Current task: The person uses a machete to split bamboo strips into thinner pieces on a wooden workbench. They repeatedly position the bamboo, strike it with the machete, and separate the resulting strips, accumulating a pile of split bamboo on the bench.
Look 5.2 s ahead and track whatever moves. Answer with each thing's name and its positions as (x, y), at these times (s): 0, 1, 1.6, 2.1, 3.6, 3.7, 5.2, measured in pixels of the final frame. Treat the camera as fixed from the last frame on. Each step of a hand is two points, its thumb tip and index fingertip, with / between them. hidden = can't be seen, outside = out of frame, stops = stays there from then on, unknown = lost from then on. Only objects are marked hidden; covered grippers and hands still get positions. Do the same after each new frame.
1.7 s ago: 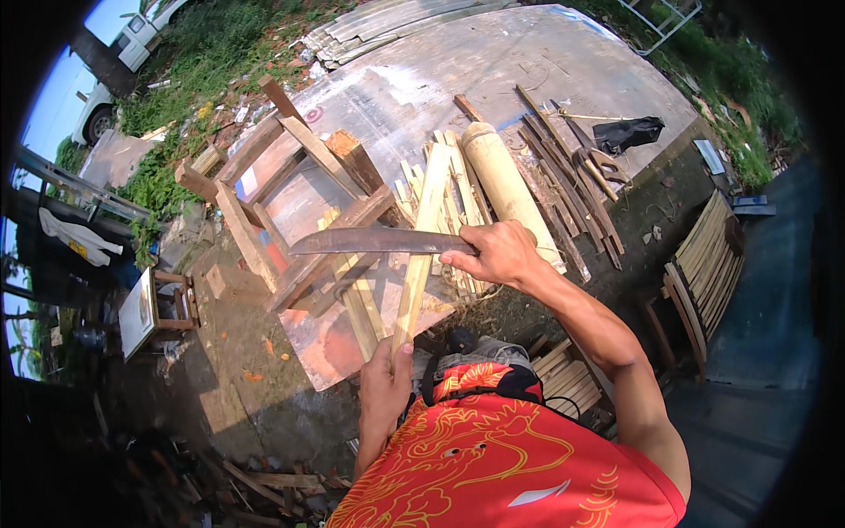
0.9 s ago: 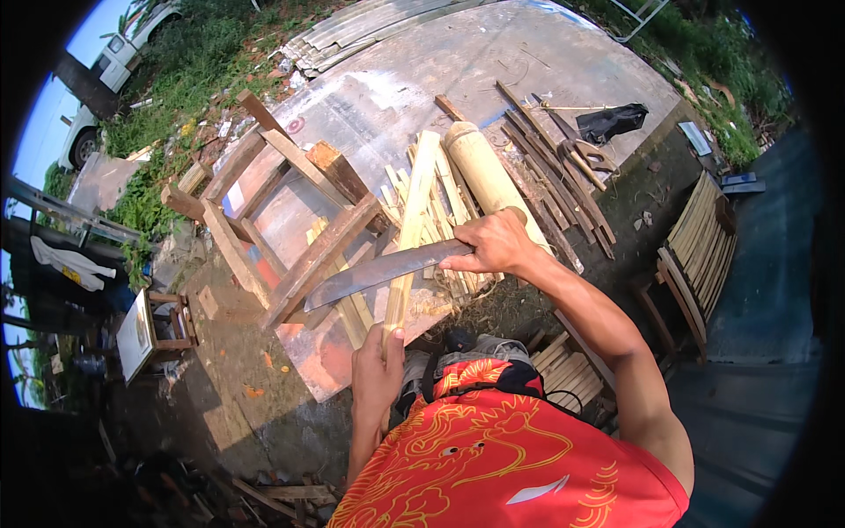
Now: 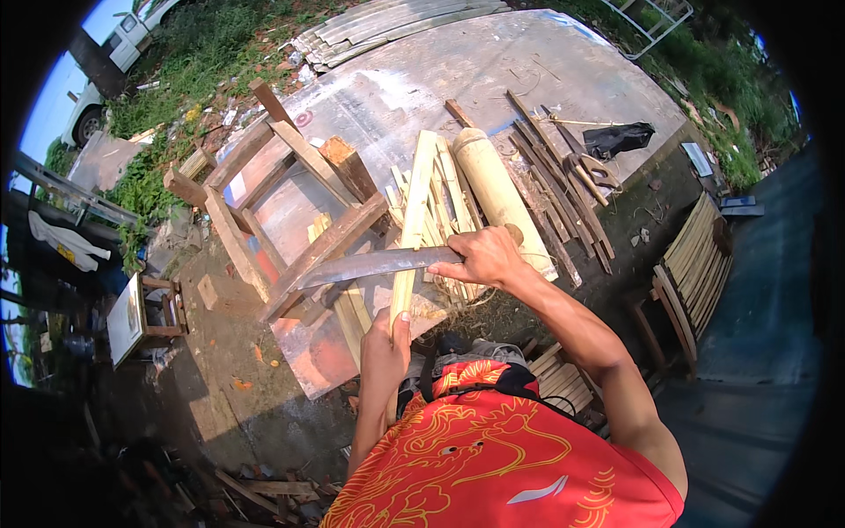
machete: (385, 261) (416, 285) (438, 252) (428, 278) (443, 244) (439, 249) (423, 275)
pale bamboo strip: (412, 231) (442, 249) (445, 255) (449, 265) (446, 270) stops
left hand: (402, 316)/(406, 323) (422, 324)/(422, 331) (429, 322)/(431, 328) (431, 330)/(431, 341) (421, 343)/(425, 337) (422, 342)/(425, 335) (426, 352)/(430, 344)
right hand: (428, 279)/(460, 261) (457, 283)/(484, 268) (462, 282)/(491, 272) (465, 284)/(494, 273) (483, 252)/(510, 248) (480, 262)/(507, 252) (476, 265)/(504, 256)

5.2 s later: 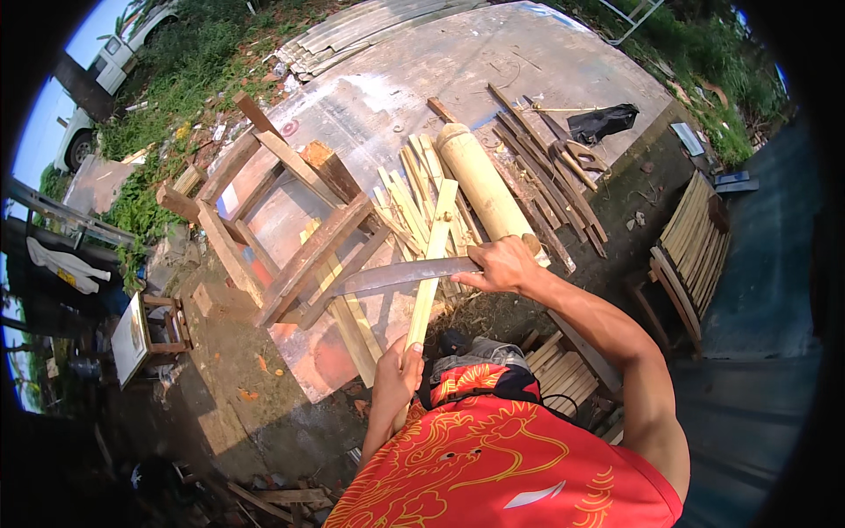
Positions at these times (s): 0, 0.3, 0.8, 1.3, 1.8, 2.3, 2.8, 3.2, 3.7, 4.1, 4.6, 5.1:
machete: (412, 271) (418, 282) (438, 236) (513, 146) (476, 237) (417, 276) (384, 275) (376, 315) (398, 227) (410, 192) (427, 193) (431, 201)
pale bamboo strip: (430, 268) (434, 269) (436, 275) (431, 288) (411, 257) (415, 251) (410, 256) (400, 254) (415, 269) (417, 266) (421, 268) (427, 259)
left hand: (420, 347)/(424, 339) (422, 351)/(425, 345) (418, 357)/(423, 352) (411, 366)/(417, 364) (391, 333)/(410, 337) (395, 329)/(423, 330) (395, 352)/(398, 336) (387, 352)/(388, 335) (396, 362)/(396, 347) (396, 361)/(391, 344) (394, 356)/(388, 340) (397, 341)/(389, 325)
right hand: (464, 257)/(493, 246) (465, 281)/(491, 260) (477, 251)/(504, 241) (528, 171)/(551, 198) (481, 275)/(482, 285) (457, 316)/(462, 303) (438, 308)/(464, 291) (432, 327)/(448, 298) (454, 251)/(479, 235) (463, 223)/(491, 215) (474, 224)/(500, 211) (478, 219)/(503, 205)

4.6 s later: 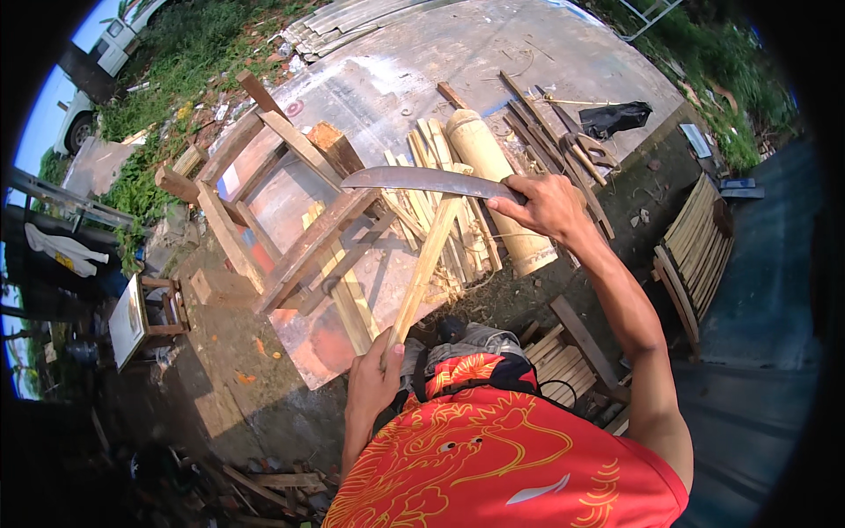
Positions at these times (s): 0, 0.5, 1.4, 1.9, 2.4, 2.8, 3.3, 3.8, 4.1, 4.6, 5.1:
machete: (438, 181) (442, 189) (458, 190) (400, 246) (392, 254) (450, 141) (458, 199) (487, 194) (517, 184) (376, 320) (378, 352)
pale bamboo strip: (428, 257) (435, 249) (406, 240) (422, 241) (417, 245) (429, 258) (411, 268) (446, 268) (465, 250) (427, 211) (423, 223)
left hand: (397, 348)/(391, 330) (402, 333)/(393, 315) (393, 321)/(385, 315) (403, 330)/(416, 323) (403, 334)/(416, 327) (410, 346)/(421, 337) (385, 317)/(426, 324) (406, 325)/(448, 336) (419, 371)/(435, 363) (400, 322)/(420, 312) (405, 323)/(423, 322)
right hand: (486, 216)/(512, 203) (490, 210)/(516, 197) (471, 258)/(476, 269) (444, 284)/(474, 278) (440, 273)/(472, 263) (486, 188)/(507, 194) (452, 263)/(446, 266) (446, 260)/(449, 268) (476, 233)/(470, 240) (429, 345)/(450, 334) (429, 352)/(449, 332)

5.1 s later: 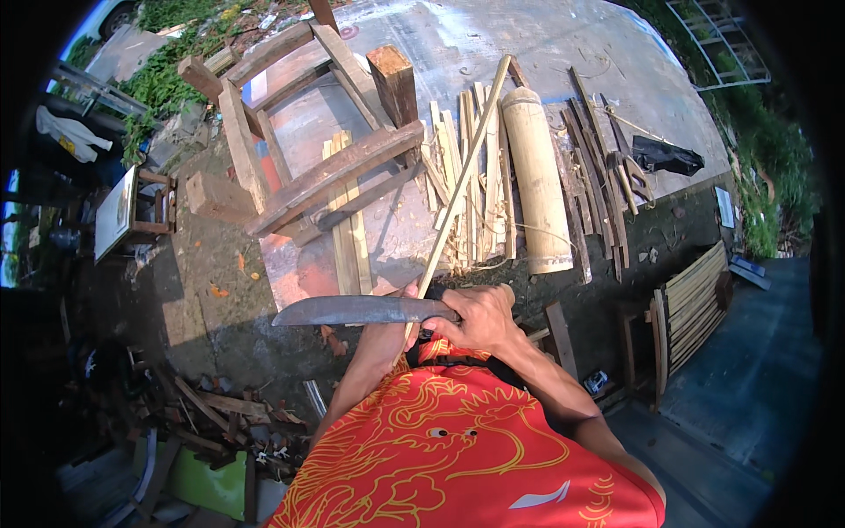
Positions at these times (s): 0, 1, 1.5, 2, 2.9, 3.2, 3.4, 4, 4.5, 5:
machete: (372, 310) (398, 276) (399, 284) (447, 190) (509, 207) (489, 207) (486, 206) (461, 222) (449, 242) (497, 245)
pale bamboo strip: (461, 187) (462, 198) (465, 205) (461, 210) (382, 282) (365, 284) (359, 289) (354, 235) (355, 227) (361, 234)
left hand: (410, 287)/(428, 291) (407, 294)/(427, 289) (404, 301)/(423, 299) (401, 299)/(433, 299) (364, 369)/(349, 370) (357, 362)/(347, 365) (359, 366)/(349, 368) (366, 283)/(349, 274) (368, 264)/(341, 256) (440, 248)/(431, 231)
right hand: (427, 325)/(452, 309) (450, 303)/(476, 296) (454, 298)/(478, 287) (488, 229)/(508, 242) (513, 251)/(505, 273) (497, 251)/(494, 272) (495, 251)/(493, 272) (479, 264)/(483, 284) (470, 281)/(482, 295) (503, 286)/(505, 302)

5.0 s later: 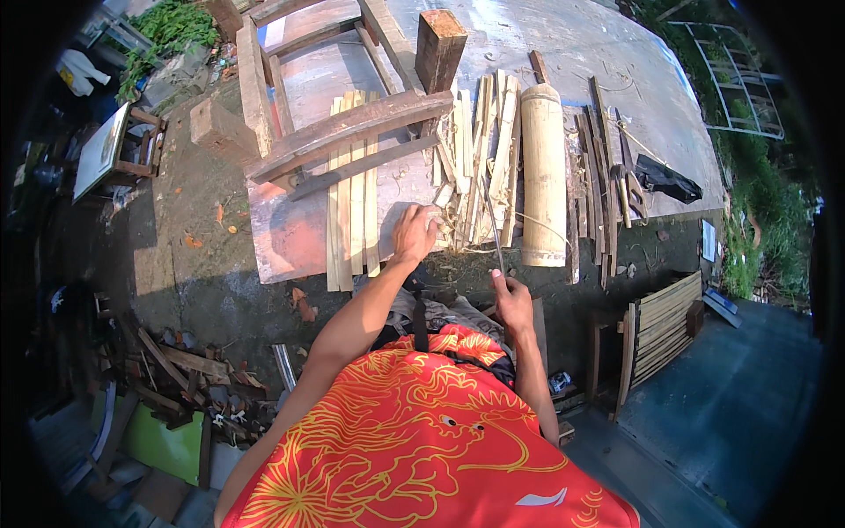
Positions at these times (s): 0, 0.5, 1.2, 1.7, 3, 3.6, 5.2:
machete: (495, 231) (526, 259) (519, 250) (524, 250) (502, 228) (502, 249) (499, 300)
wide bamboo strip: hidden hidden hidden hidden (488, 145) (479, 138) (448, 73)
left hand: (436, 224)/(428, 206) (472, 236)/(474, 217) (484, 242)/(471, 231) (481, 238)/(466, 226) (485, 204)/(468, 197) (475, 168)/(470, 182) (454, 200)/(447, 179)
right hand: (495, 272)/(494, 289) (516, 296)/(508, 314) (515, 294)/(511, 313) (519, 290)/(515, 308) (506, 281)/(507, 294) (507, 296)/(509, 312) (506, 330)/(517, 342)

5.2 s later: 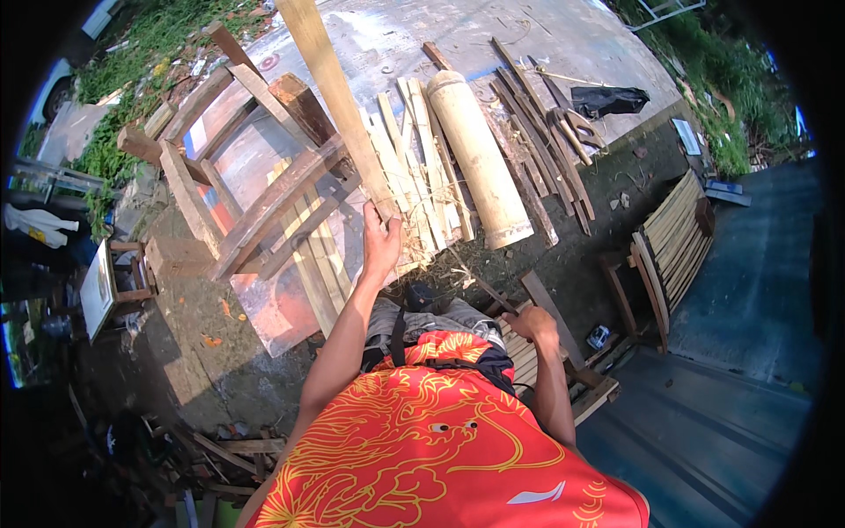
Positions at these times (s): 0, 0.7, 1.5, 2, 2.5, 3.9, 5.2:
machete: (486, 288) (420, 246) (421, 258) (429, 242) (362, 254) (326, 281) (321, 294)
wide bamboo strip: (339, 108) (221, 217) (261, 286) (278, 298) (313, 285) (341, 284) (295, 331)
left hand: (397, 218)/(384, 201) (317, 248)/(338, 250) (252, 278)/(237, 261) (230, 313)/(249, 300) (270, 310)/(270, 287) (276, 339)/(284, 338) (268, 361)/(278, 356)
right hand: (502, 313)/(520, 319) (446, 284)/(464, 293) (450, 285)/(465, 286) (451, 279)/(464, 283) (393, 286)/(402, 287) (373, 315)/(379, 313) (365, 327)/(375, 335)

